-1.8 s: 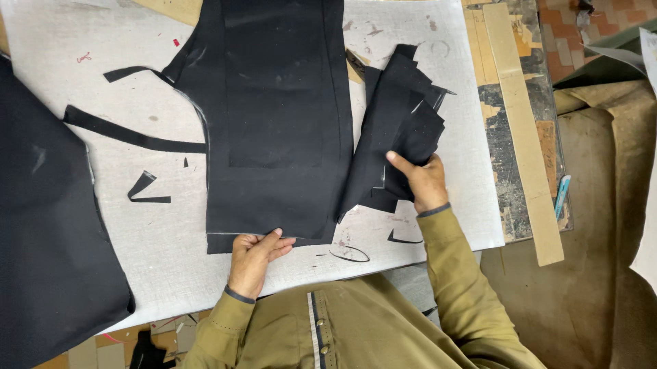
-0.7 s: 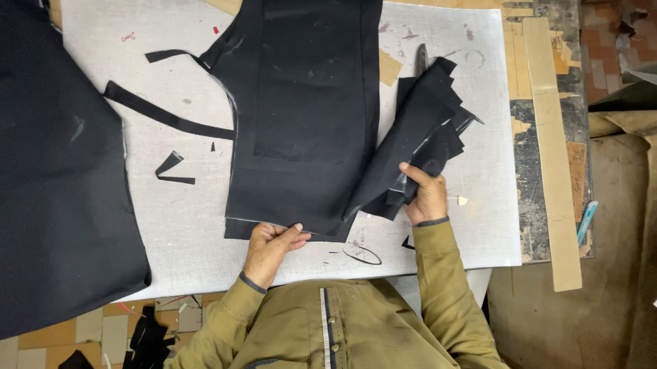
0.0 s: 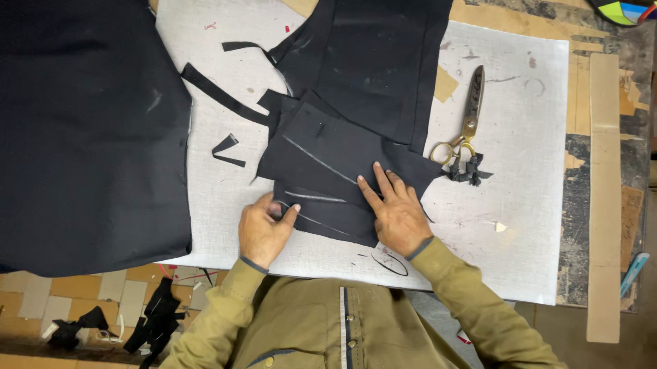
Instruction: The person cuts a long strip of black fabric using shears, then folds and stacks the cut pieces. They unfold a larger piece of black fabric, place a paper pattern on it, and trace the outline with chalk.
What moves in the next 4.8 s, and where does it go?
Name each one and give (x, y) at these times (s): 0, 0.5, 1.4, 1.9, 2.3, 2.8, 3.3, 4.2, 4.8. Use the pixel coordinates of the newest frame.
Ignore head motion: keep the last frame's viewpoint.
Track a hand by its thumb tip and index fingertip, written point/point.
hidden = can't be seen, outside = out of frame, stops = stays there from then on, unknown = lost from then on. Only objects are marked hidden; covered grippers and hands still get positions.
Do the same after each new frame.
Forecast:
bunch of small black fabric pieces: (339, 164) (311, 103) hidden hidden hidden hidden hidden hidden hidden
stack of cut black trouser panels: (364, 82) (364, 89) (367, 63) (372, 38) (372, 32) (378, 27) (362, 55) outside outside
left hand: (298, 213)/(286, 202) (348, 202)/(321, 162) (355, 106)/(337, 112) (359, 69)/(344, 75) (369, 104)/(348, 86) (351, 131)/(346, 108) (353, 135)/(357, 100) (395, 6)/outside outside
right hand: (373, 218)/(358, 179) (386, 160)/(397, 148) (356, 145)/(371, 124) (362, 104)/(375, 84) (366, 100)/(375, 82) (327, 74)/(325, 10) outside (385, 21)/outside (395, 7)/outside

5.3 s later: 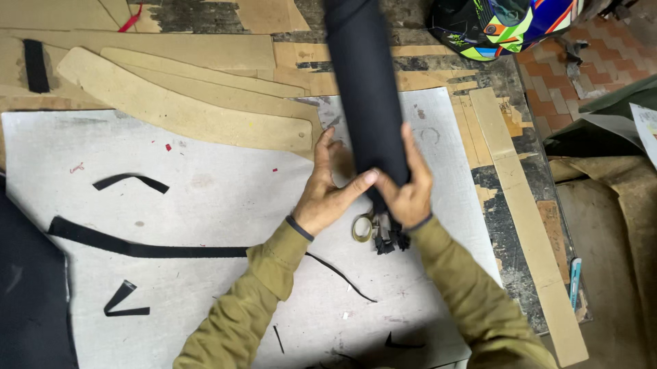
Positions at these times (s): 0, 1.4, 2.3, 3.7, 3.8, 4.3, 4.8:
stack of cut black trouser panels: (364, 92) (420, 103) stops
long black fabric strip: (200, 251) (357, 237) hidden hidden hidden hidden hidden
brass-handled tailor's shears: (375, 225) (375, 225) (395, 191) (507, 190) (513, 190) stops
large black fabric sheet: (31, 287) (31, 287) (31, 287) (31, 287) (31, 287) (5, 314) outside
stack of curved cardboard templates: (190, 106) (190, 106) (190, 106) (230, 64) (275, 71) stops
thin looped black fabric scrap: (342, 362) (342, 362) (342, 362) (342, 362) (342, 362) outside hidden
left hand: (371, 179)/(333, 130) (343, 216)/(344, 196) (329, 230)/(300, 195) (212, 295)/(193, 279) (172, 322)/(146, 308) outside outside
right hand: (367, 169)/(404, 119) (355, 215)/(351, 205) (387, 191)/(396, 169) (257, 143)/(268, 99) (273, 190)/(298, 141) outside (430, 274)/(426, 263)

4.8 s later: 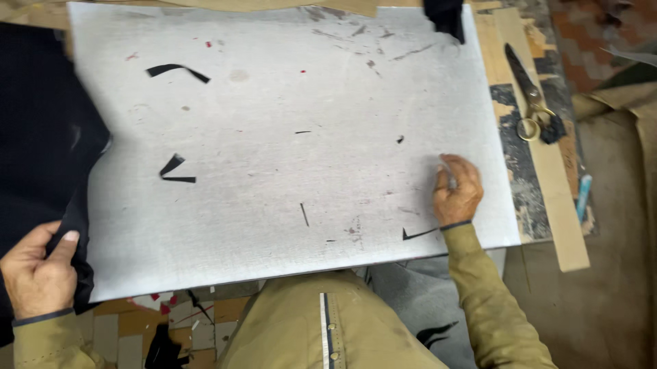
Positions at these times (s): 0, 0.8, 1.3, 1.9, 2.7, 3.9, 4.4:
large black fabric sheet: (43, 159) (187, 184) (249, 170) (188, 190) (218, 199) (264, 281) (266, 143)
small white tailor's chalk: (456, 172) (456, 172) (488, 166) (526, 160) (526, 160) (526, 160) hidden
left hand: (73, 240)/(70, 230) (391, 244)/(397, 236) (380, 246)/(389, 235) (391, 242)/(398, 228) (84, 167)/(61, 100) (41, 119)/(18, 109) (101, 55)/(79, 38)
right hand: (442, 170)/(439, 159) (396, 142)/(406, 114) (494, 173)/(485, 166) (320, 78)/(335, 59) unknown

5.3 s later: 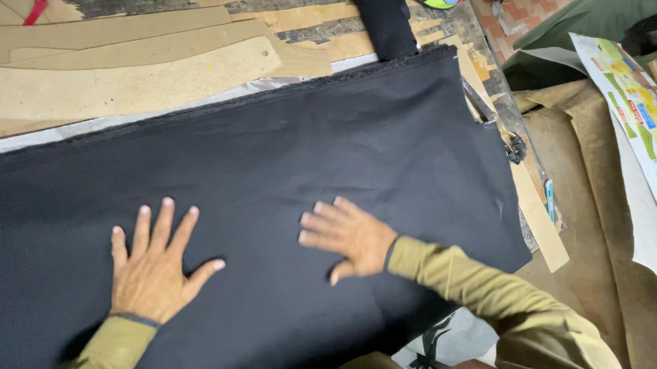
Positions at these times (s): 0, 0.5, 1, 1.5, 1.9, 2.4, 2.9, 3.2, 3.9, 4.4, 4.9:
stack of cut black trouser panels: (387, 27) (387, 27) outside (415, 40) stops
large black fabric sheet: (267, 210) (268, 230) (268, 230) (268, 230) (268, 230) (268, 230) (163, 272) (166, 267) (264, 169) stops
left hand: (219, 264)/(191, 210) (220, 235)/(175, 184) (221, 239)/(173, 185) (230, 238)/(178, 182) (226, 233)/(176, 181) (90, 321)/(21, 286) outside outside outside (158, 333)/(118, 286) (423, 302)/(420, 250)
right hand: (332, 279)/(305, 231) (371, 60)/(393, 10) (373, 26)/outside (395, 95)/(419, 50) (412, 210)/(438, 169) (253, 238)/(295, 187) outside outside outside (381, 263)/(415, 232) (577, 229)/(594, 213)

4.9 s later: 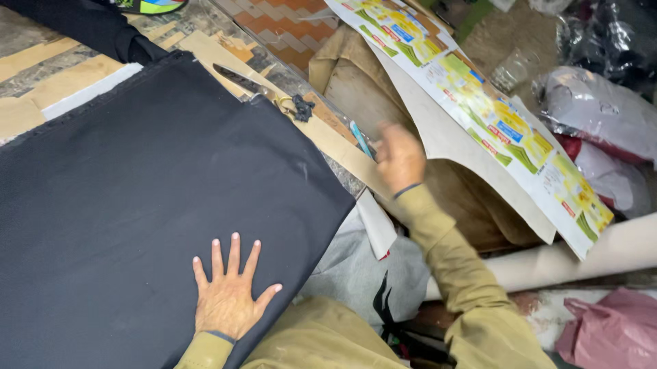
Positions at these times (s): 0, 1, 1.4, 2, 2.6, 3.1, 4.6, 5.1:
brass-handled tailor's shears: (267, 94) (267, 94) (267, 94) (267, 94) (267, 94) (267, 94) (258, 91) (263, 69)
white paper trouser pattern: (452, 138) (446, 83) (365, 72) outside outside outside (42, 283) (70, 248)
left hand: (275, 287)/(253, 238) (281, 284)/(257, 238) (265, 286)/(226, 240) outside outside outside outside unknown
right hand: (378, 146)/(377, 126) (478, 128)/(464, 90) (443, 155)/(405, 116) outside outside (202, 295)/(156, 293) (256, 101)/(254, 77) (267, 79)/(265, 57)

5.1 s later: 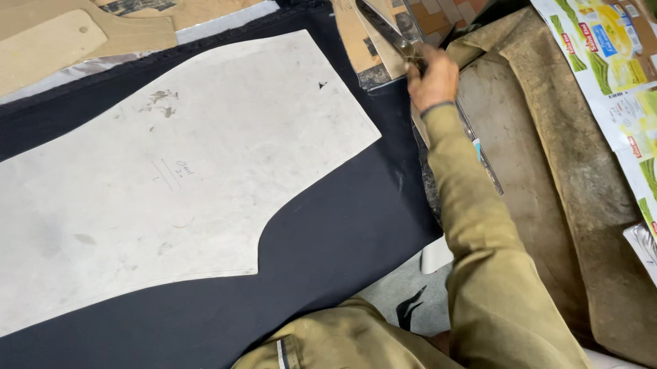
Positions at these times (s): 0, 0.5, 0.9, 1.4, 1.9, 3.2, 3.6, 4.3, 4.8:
large black fabric sheet: (298, 251) (310, 244) (331, 243) (345, 248) (321, 244) stops
white paper trouser pattern: (154, 184) (154, 184) (154, 184) (154, 184) (180, 187) (164, 184) (177, 181) (174, 188) (105, 218)
right hand: (402, 58)/(411, 31) (399, 158)/(419, 154) (392, 178)/(382, 164) (431, 143)/(427, 133) (381, 30)/(382, 52) outside (318, 127)/(321, 100) (348, 121)/(351, 98) (334, 115)/(339, 91)

